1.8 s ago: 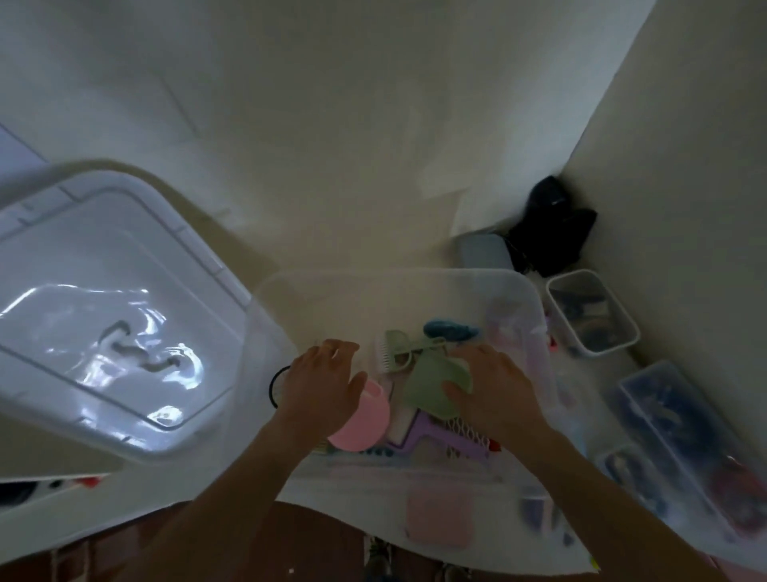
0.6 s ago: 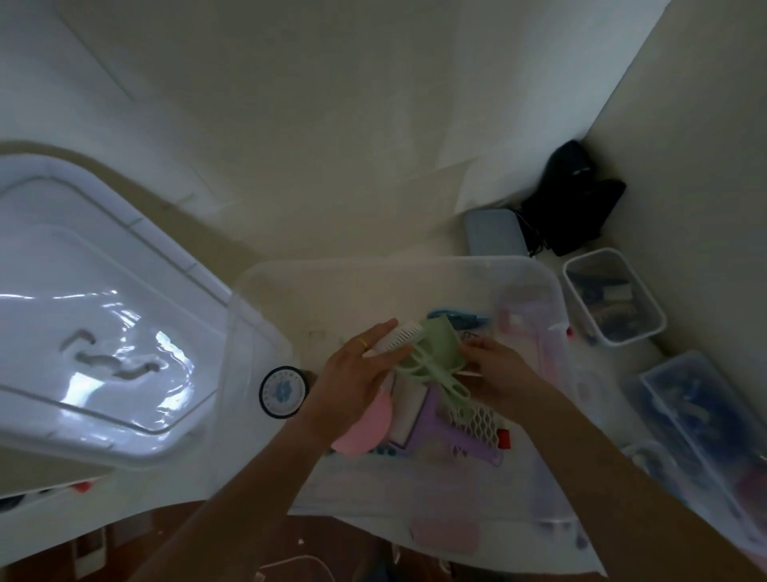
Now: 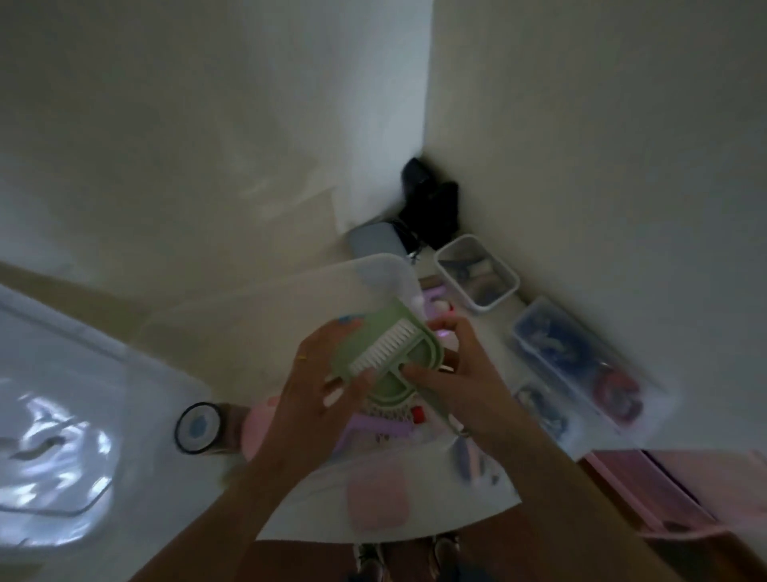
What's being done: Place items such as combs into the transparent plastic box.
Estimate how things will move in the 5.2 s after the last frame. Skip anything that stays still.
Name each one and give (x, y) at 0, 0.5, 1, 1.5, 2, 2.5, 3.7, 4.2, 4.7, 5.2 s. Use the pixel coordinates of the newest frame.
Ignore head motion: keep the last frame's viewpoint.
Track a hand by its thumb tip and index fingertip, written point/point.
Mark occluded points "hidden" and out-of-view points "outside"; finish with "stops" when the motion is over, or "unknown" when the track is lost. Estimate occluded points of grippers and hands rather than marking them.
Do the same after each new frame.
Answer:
green mini dustpan: (393, 356) (565, 355) (586, 350) (569, 348) stops
small green brush with white bristles: (393, 356) (571, 356) (586, 350) (580, 351) stops
purple lint roller: (366, 426) (366, 426) (366, 426) (366, 426) (366, 426) (339, 417) (473, 344) (474, 358) stops
left hand: (371, 373)/(355, 325) (576, 364)/(536, 344) (587, 352)/(553, 328) (509, 338)/(498, 321) (267, 448)/(256, 407) (212, 461)/(234, 418) (479, 392)/(466, 365) (467, 405)/(455, 364) (331, 418)/(324, 413) (324, 419)/(323, 412)
right hand: (405, 372)/(425, 336) (638, 395)/(633, 391) (640, 386)/(646, 376) (540, 332)/(543, 309) (390, 389)/(367, 367) (353, 401)/(351, 399) (482, 374)/(486, 369) (468, 395)/(475, 377) (399, 339)/(390, 329) (368, 372)/(370, 356)

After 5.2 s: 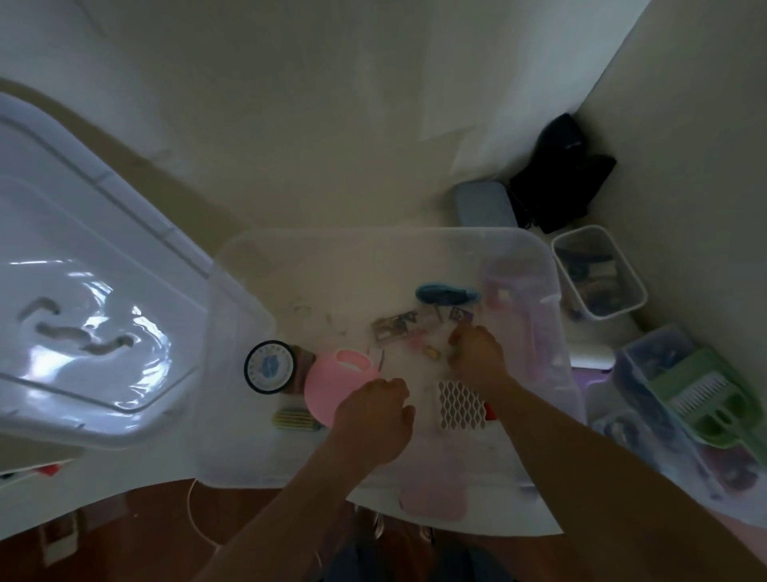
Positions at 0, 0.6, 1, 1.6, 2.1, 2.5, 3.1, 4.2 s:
purple lint roller: (587, 370) (587, 370) (587, 370) (587, 370) (587, 370) (587, 370) (625, 373) (626, 357)
tiny green item: hidden hidden hidden (652, 526) (666, 581) hidden hidden hidden
tiny pink item: (417, 342) (417, 342) (404, 348) (643, 495) (661, 560) hidden hidden hidden
small round clear box: (559, 364) (559, 364) (559, 364) (559, 364) (559, 364) (559, 364) (559, 364) (575, 360)
left hand: (413, 398)/(406, 387) (406, 393)/(402, 385) (394, 382)/(391, 375) (659, 516)/(638, 476) (599, 537)/(577, 497) (567, 499)/(549, 459) (579, 460)/(563, 423) (615, 393)/(559, 357)
right hand: (451, 352)/(455, 335) (423, 345)/(430, 356) (397, 343)/(417, 340) (660, 484)/(640, 481) (663, 562)/(649, 542) (608, 445)/(620, 441) (616, 418)/(619, 434) (638, 389)/(641, 397)

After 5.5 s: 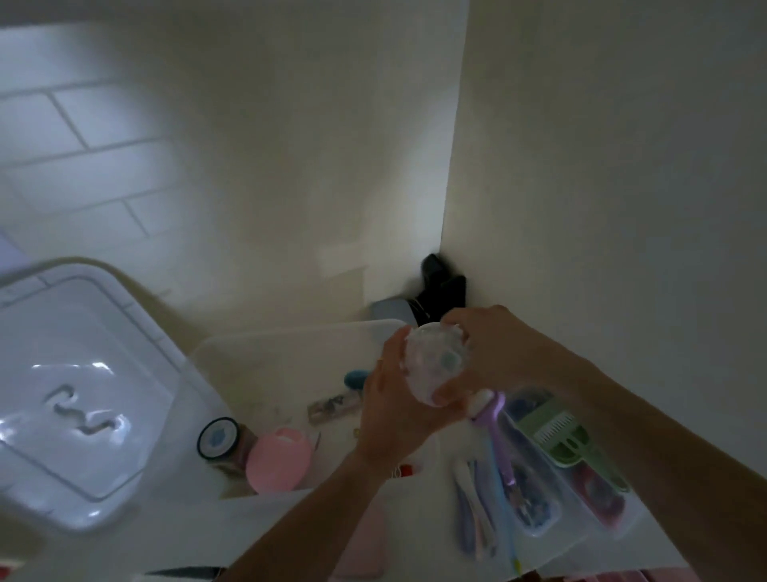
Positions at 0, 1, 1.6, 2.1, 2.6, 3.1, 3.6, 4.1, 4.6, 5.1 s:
tiny green item: (448, 360) (366, 366) (371, 390) (375, 410) (366, 403) (350, 389) (336, 376) (383, 476) (415, 534) (413, 531)
tiny pink item: hidden (336, 370) hidden hidden hidden hidden hidden (389, 511) (419, 558) (421, 527)
small round clear box: (435, 362) (360, 370) (357, 369) (365, 381) (366, 376) (359, 376) (364, 366) (402, 474) (422, 538) (423, 543)
left hand: (474, 398)/(414, 329) (390, 405)/(346, 337) (347, 361)/(364, 340) (344, 341)/(401, 374) (342, 358)/(398, 368) (341, 341)/(390, 403) (329, 357)/(374, 359) (358, 473)/(361, 462) (401, 560)/(411, 545) (395, 536)/(400, 546)
right hand: (436, 398)/(442, 345) (335, 341)/(367, 290) (346, 396)/(339, 328) (377, 412)/(336, 329) (371, 409)/(331, 327) (369, 416)/(308, 338) (333, 398)/(339, 318) (404, 485)/(421, 462) (430, 534)/(447, 532) (444, 496)/(454, 483)

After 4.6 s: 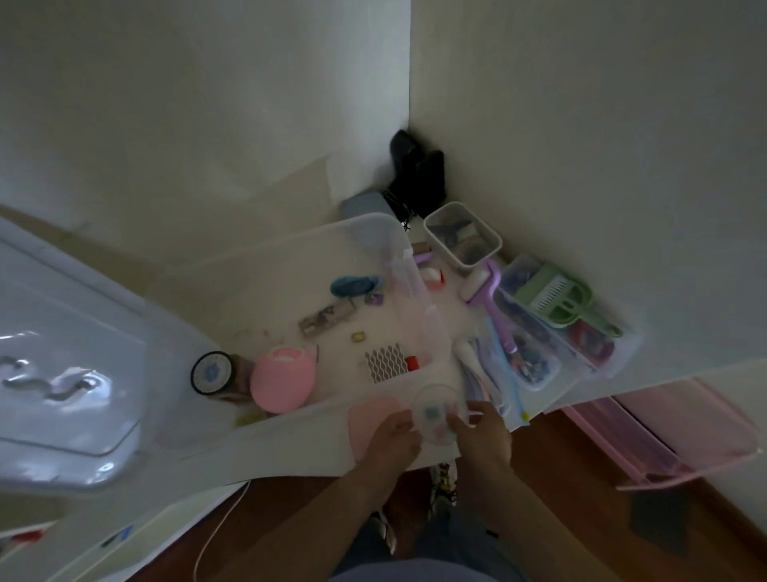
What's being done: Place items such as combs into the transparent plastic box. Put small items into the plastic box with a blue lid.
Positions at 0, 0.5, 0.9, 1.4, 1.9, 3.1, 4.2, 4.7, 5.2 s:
tiny pink item: (441, 432) (444, 410) hidden hidden hidden hidden hidden hidden hidden
blue-gray rectangular lid: (368, 210) (368, 210) (368, 210) (370, 210) (362, 214) (328, 262) (253, 385) (247, 362) (249, 365)
small clear rectangular container: (368, 216) (368, 216) (368, 216) (370, 215) (362, 219) (268, 287) (243, 362) (256, 339) (258, 346)
blue correction tape: (355, 286) (355, 286) (355, 286) (355, 286) (355, 286) (355, 286) (355, 286) (348, 286) (332, 267)
left hand: (425, 438)/(432, 423) (421, 423)/(427, 429) (351, 201)/(344, 198) (366, 203)/(354, 217) (342, 216)/(331, 220) (274, 285)/(276, 288) (227, 348)/(241, 353) (230, 322)/(236, 339) (204, 313)/(247, 342)
right hand: (446, 410)/(461, 404) (461, 378)/(468, 364) (411, 206)/(408, 212) (391, 223)/(398, 224) (379, 230)/(385, 231) (367, 266)/(359, 253) (300, 342)/(290, 342) (362, 293)/(357, 280) (332, 264)/(337, 260)

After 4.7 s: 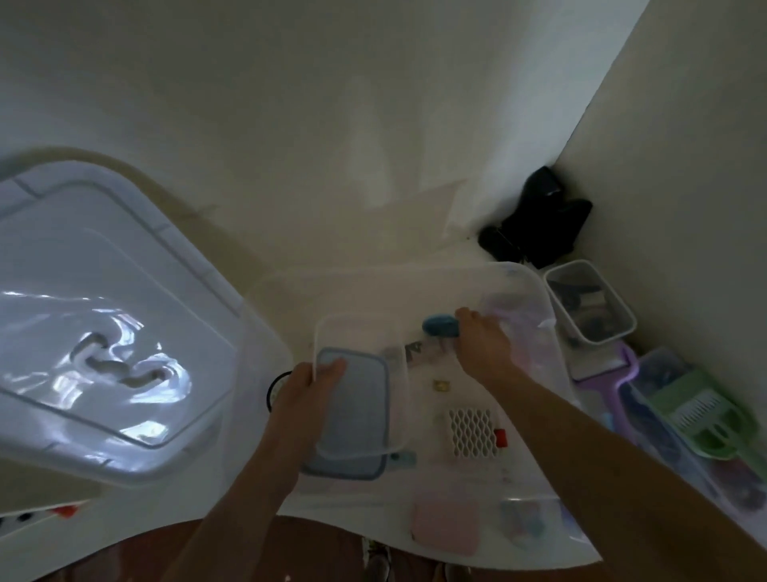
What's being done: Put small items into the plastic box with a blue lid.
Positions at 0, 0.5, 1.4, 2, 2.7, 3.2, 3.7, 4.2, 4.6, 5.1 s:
blue-gray rectangular lid: (348, 413) (347, 414) (357, 398) (327, 414) (377, 393) (361, 377) (365, 371) (438, 368) (444, 387) (440, 418)
small clear rectangular container: (361, 385) (359, 392) (362, 386) (337, 401) (375, 384) (362, 372) (368, 364) (443, 358) (451, 375) (445, 404)
blue correction tape: (443, 326) (445, 311) (365, 377) (329, 394) (385, 359) (368, 354) (374, 351) (449, 331) (455, 355) (451, 381)
small clear case of metal pieces: (423, 349) (423, 349) (412, 352) (404, 353) (361, 380) (350, 370) (355, 365) (432, 365) (434, 379) (425, 395)
tiny purple item: (465, 350) (465, 350) (465, 350) (465, 350) (465, 350) (461, 357) (443, 385) (446, 355) (449, 388) (463, 388)
tiny yellow item: (441, 386) (441, 386) (441, 386) (441, 386) (441, 386) (441, 386) (440, 389) (440, 393) (440, 398) (439, 406)
left hand: (339, 359)/(338, 379) (313, 342)/(344, 380) (342, 356)/(326, 327) (306, 375)/(293, 350) (351, 357)/(346, 335) (342, 343)/(331, 324) (347, 335)/(335, 318) (423, 328)/(410, 309) (420, 341)/(414, 321) (422, 369)/(407, 345)
right hand: (465, 344)/(462, 328) (457, 314)/(464, 311) (409, 352)/(407, 348) (425, 372)/(428, 359) (358, 399)/(368, 392) (463, 374)/(459, 346) (449, 385)/(444, 378) (439, 360)/(454, 347) (480, 349)/(494, 330) (466, 398)/(472, 364)

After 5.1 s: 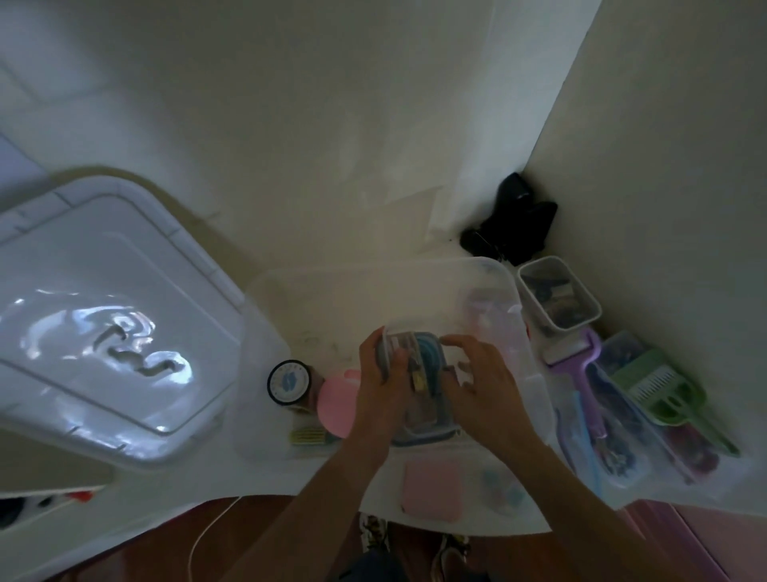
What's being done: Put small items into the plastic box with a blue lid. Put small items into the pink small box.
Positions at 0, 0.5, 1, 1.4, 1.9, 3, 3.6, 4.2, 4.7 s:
blue-gray rectangular lid: (418, 388) (409, 373) (442, 335) (402, 319) (414, 335) (560, 352) (588, 283) (580, 289) (580, 289)
small clear rectangular container: (422, 376) (415, 360) (375, 343) (400, 329) (412, 341) (554, 358) (582, 289) (575, 294) (575, 294)
blue correction tape: (429, 360) (423, 343) (378, 326) hidden hidden hidden hidden hidden hidden
small clear case of metal pieces: (405, 370) (400, 366) (362, 346) hidden hidden hidden hidden hidden hidden
tiny purple item: (440, 365) (453, 366) (399, 347) hidden hidden hidden hidden hidden hidden
tiny yellow item: (418, 380) (439, 369) (404, 378) hidden hidden hidden hidden hidden hidden
left hand: (402, 346)/(389, 328) (376, 320)/(378, 310) (334, 301)/(336, 297) (347, 314)/(361, 309) (391, 322)/(365, 307) (553, 307)/(516, 328) (567, 265)/(554, 255) (537, 261)/(527, 232) (334, 429)/(354, 362)
right hand: (440, 369)/(444, 340) (460, 329)/(449, 330) (471, 311)/(449, 309) (390, 356)/(398, 335) (448, 346)/(445, 337) (595, 339)/(581, 342) (610, 284)/(624, 308) (617, 280)/(632, 270) (445, 405)/(436, 377)

